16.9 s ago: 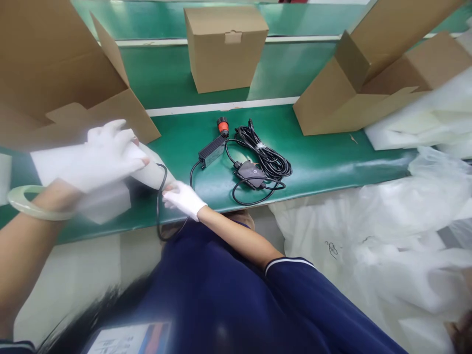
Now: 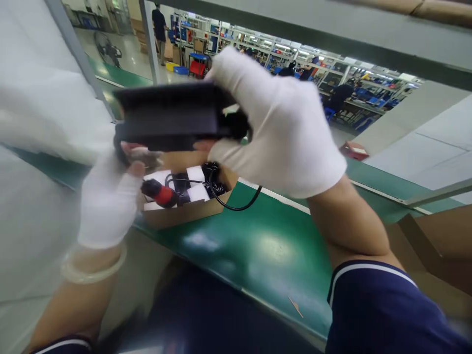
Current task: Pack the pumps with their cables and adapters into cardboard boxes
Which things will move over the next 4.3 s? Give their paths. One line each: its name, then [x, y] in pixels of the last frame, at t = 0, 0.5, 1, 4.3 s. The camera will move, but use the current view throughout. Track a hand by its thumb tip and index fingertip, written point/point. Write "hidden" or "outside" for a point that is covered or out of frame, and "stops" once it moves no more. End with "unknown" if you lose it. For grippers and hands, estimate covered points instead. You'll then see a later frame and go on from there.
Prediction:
black power adapter with red connector: [171, 118] [187, 128] [196, 145] [154, 164]
left hand: [137, 163]/[142, 146] [147, 176]/[146, 179] [152, 192]/[149, 198] [158, 146]/[154, 138]
right hand: [203, 145]/[192, 91] [202, 136]/[201, 122] [209, 148]/[210, 136] [183, 187]/[173, 189]

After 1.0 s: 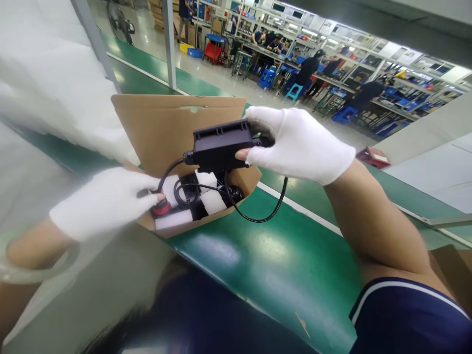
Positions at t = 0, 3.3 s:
black power adapter with red connector: [221, 148] [168, 164]
left hand: [164, 195]/[160, 199] [175, 143]/[170, 132]
right hand: [238, 154]/[240, 137] [196, 188]/[185, 188]

